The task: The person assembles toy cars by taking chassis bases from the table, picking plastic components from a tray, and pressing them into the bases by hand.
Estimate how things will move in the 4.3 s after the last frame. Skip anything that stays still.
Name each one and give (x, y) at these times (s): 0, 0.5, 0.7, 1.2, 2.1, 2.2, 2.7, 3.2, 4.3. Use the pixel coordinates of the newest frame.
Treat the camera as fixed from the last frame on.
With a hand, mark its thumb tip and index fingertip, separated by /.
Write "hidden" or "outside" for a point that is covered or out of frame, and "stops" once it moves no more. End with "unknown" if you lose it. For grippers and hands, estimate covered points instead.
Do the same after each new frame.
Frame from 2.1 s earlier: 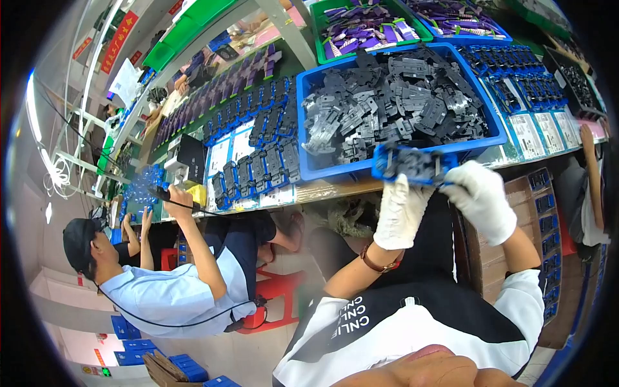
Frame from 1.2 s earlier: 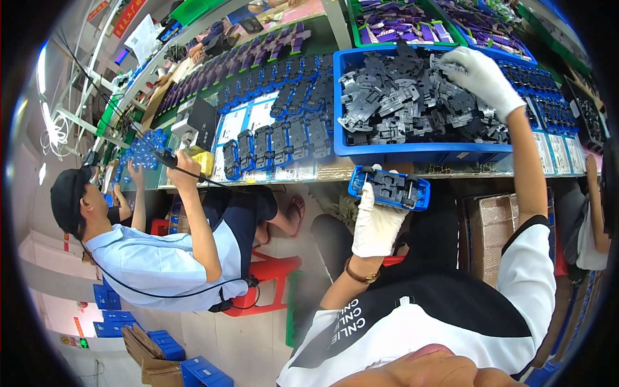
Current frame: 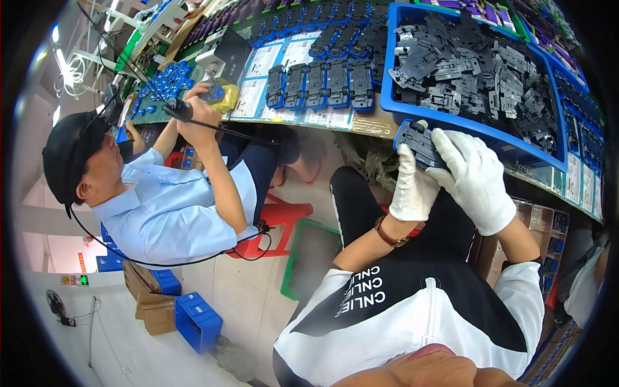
blue toy car body: (428, 147) (417, 150) (415, 155) (407, 151) (252, 98) (259, 94) stops
blue toy car body: hidden hidden hidden hidden hidden hidden (586, 131) (448, 135) (448, 152)
black plastic chassis plate: (427, 145) (417, 150) (415, 155) (407, 151) (252, 97) (260, 94) stops
left hand: (398, 149)/(422, 124) (415, 146)/(403, 120) (412, 150)/(401, 124) (408, 148)/(393, 129) (246, 93)/(246, 92) (250, 91)/(243, 91) (366, 109)/(375, 90) (417, 120)/(433, 106) (420, 135)/(440, 112)
right hand: (437, 174)/(440, 134) (443, 171)/(439, 141) (440, 174)/(435, 147) (439, 165)/(433, 146) (568, 172)/(574, 168) (568, 160)/(577, 157) (583, 138)/(587, 137) (517, 125)/(516, 111) (476, 131)/(471, 112)

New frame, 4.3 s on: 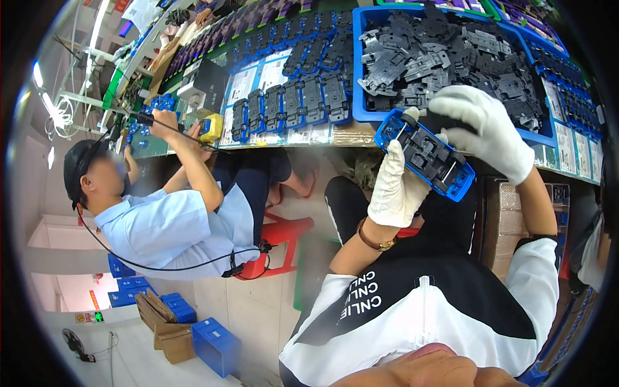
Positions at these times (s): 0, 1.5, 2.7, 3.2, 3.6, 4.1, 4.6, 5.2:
blue toy car body: (425, 155) (394, 159) (258, 151) (261, 148) (246, 119) (243, 114) (240, 121) (240, 121)
blue toy car body: hidden hidden hidden hidden hidden hidden (576, 111) (428, 140)
black plastic chassis plate: (447, 122) (394, 159) (258, 151) (260, 147) (246, 118) (244, 113) (240, 120) (240, 120)
left hand: (391, 145)/(413, 114) (392, 154)/(370, 123) (255, 152)/(244, 146) (256, 152)/(251, 145) (246, 125)/(242, 122) (232, 118)/(229, 120) (312, 138)/(316, 122) (404, 132)/(414, 114)
right hand: (451, 127)/(444, 109) (421, 183)/(421, 145) (431, 179)/(426, 160) (444, 186)/(438, 179) (480, 190)/(477, 182) (572, 145)/(577, 141) (574, 120)/(579, 119) (495, 82)/(495, 64)

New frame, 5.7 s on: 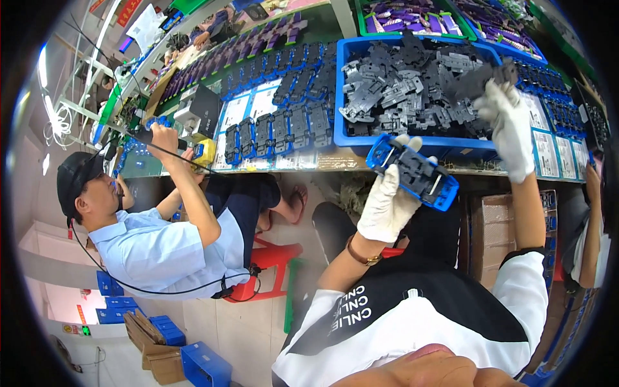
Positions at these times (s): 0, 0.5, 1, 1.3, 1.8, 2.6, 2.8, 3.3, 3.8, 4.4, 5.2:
blue toy car body: (413, 172) (402, 180) (389, 176) (384, 173) (384, 186) (366, 190) (366, 192) (367, 189) (375, 189) (375, 193) (403, 196)
black plastic chassis plate: (481, 81) (436, 148) (398, 176) (381, 171) (384, 186) (366, 191) (366, 193) (366, 189) (375, 189) (375, 193) (405, 195)
left hand: (390, 167)/(404, 139) (381, 178)/(395, 145) (364, 188)/(381, 148) (388, 174)/(378, 151) (382, 183)/(368, 165) (357, 181)/(349, 169) (360, 184)/(350, 171) (364, 182)/(350, 171) (376, 188)/(363, 173) (370, 189)/(366, 174) (330, 130)/(324, 111)
right hand: (490, 86)/(489, 89) (451, 161)/(454, 122) (417, 195)/(415, 164) (401, 197)/(395, 169) (403, 205)/(401, 174) (389, 212)/(390, 182) (386, 213)/(388, 183) (385, 211)/(385, 182) (394, 206)/(393, 181) (398, 208)/(397, 182) (422, 205)/(420, 191)

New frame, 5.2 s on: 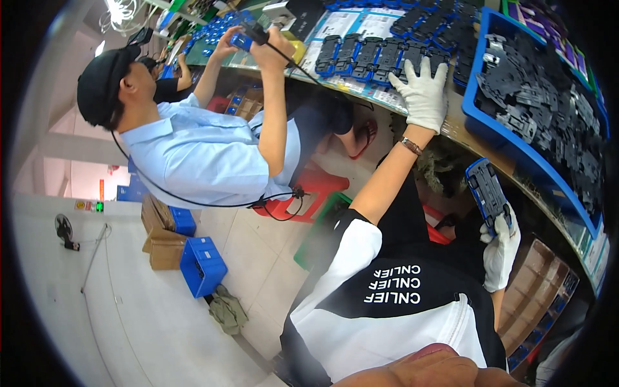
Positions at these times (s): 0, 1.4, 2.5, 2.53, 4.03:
blue toy car body: (487, 196) (420, 68) stops
black plastic chassis plate: (489, 195) (420, 67) stops
left hand: (440, 87)/(441, 65) (395, 146)/(394, 135) (456, 188)/(461, 183) (458, 189)/(463, 184) (492, 171)/(518, 154)

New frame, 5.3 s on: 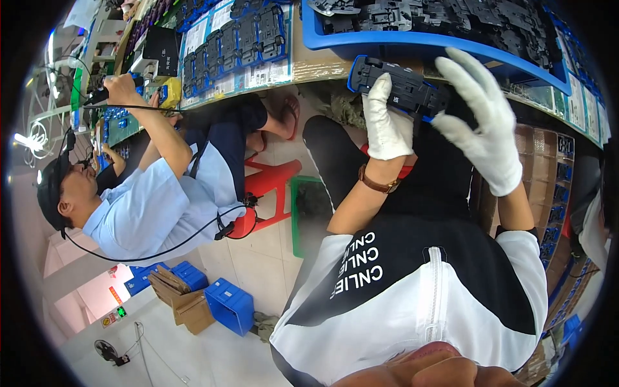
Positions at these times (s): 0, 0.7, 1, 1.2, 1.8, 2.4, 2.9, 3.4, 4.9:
blue toy car body: (399, 88) (399, 110) (393, 117) (402, 122) (367, 115) (213, 16) (224, 14) hidden (231, 4)
blue toy car body: hidden hidden hidden hidden hidden hidden hidden (567, 59) (429, 92)
black plastic chassis plate: (401, 88) (401, 107) (395, 114) (403, 118) (369, 114) (213, 15) (224, 13) hidden (231, 4)
left hand: (388, 80)/(394, 68) (400, 103)/(392, 89) (385, 113)/(379, 95) (395, 120)/(382, 98) (361, 113)/(347, 95) (210, 9)/(198, 11) (229, 11)/(224, 13) outside (383, 71)/(429, 47)
right hand: (445, 113)/(444, 70) (414, 135)/(416, 99) (439, 150)/(442, 112) (434, 156)/(433, 117) (397, 135)/(399, 100) (466, 121)/(462, 105) (549, 126)/(550, 117) (573, 75)/(576, 76) (504, 81)/(493, 69)

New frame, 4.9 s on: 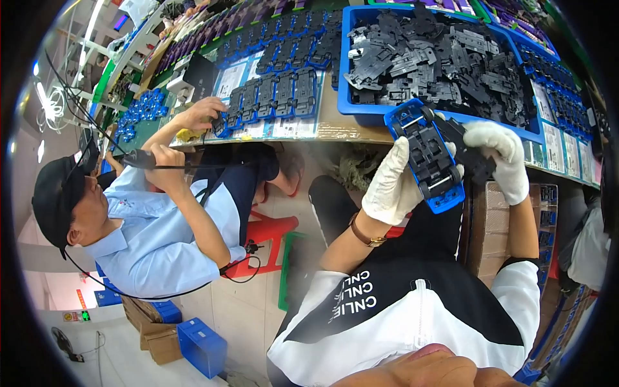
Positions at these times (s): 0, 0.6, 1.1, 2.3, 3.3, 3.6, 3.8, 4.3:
blue toy car body: (426, 156) (413, 157) (406, 151) (235, 68) (252, 63) stops
blue toy car body: hidden hidden hidden hidden (565, 122) (527, 86) (455, 114) (424, 135)
black plastic chassis plate: (467, 150) (474, 126) (404, 149) (235, 67) (252, 62) stops
left hand: (397, 139)/(428, 122) (381, 152)/(409, 119) (407, 150)/(400, 128) (232, 59)/(223, 61) (254, 43)/(254, 38) (441, 109)/(446, 89) (439, 107)/(440, 90) (402, 125)/(409, 106)
right hand: (482, 144)/(474, 135) (465, 154)/(475, 116) (423, 182)/(416, 144) (479, 166)/(476, 150) (563, 127)/(567, 127) (544, 128)/(548, 120) (489, 159)/(489, 140) (503, 79)/(499, 71)

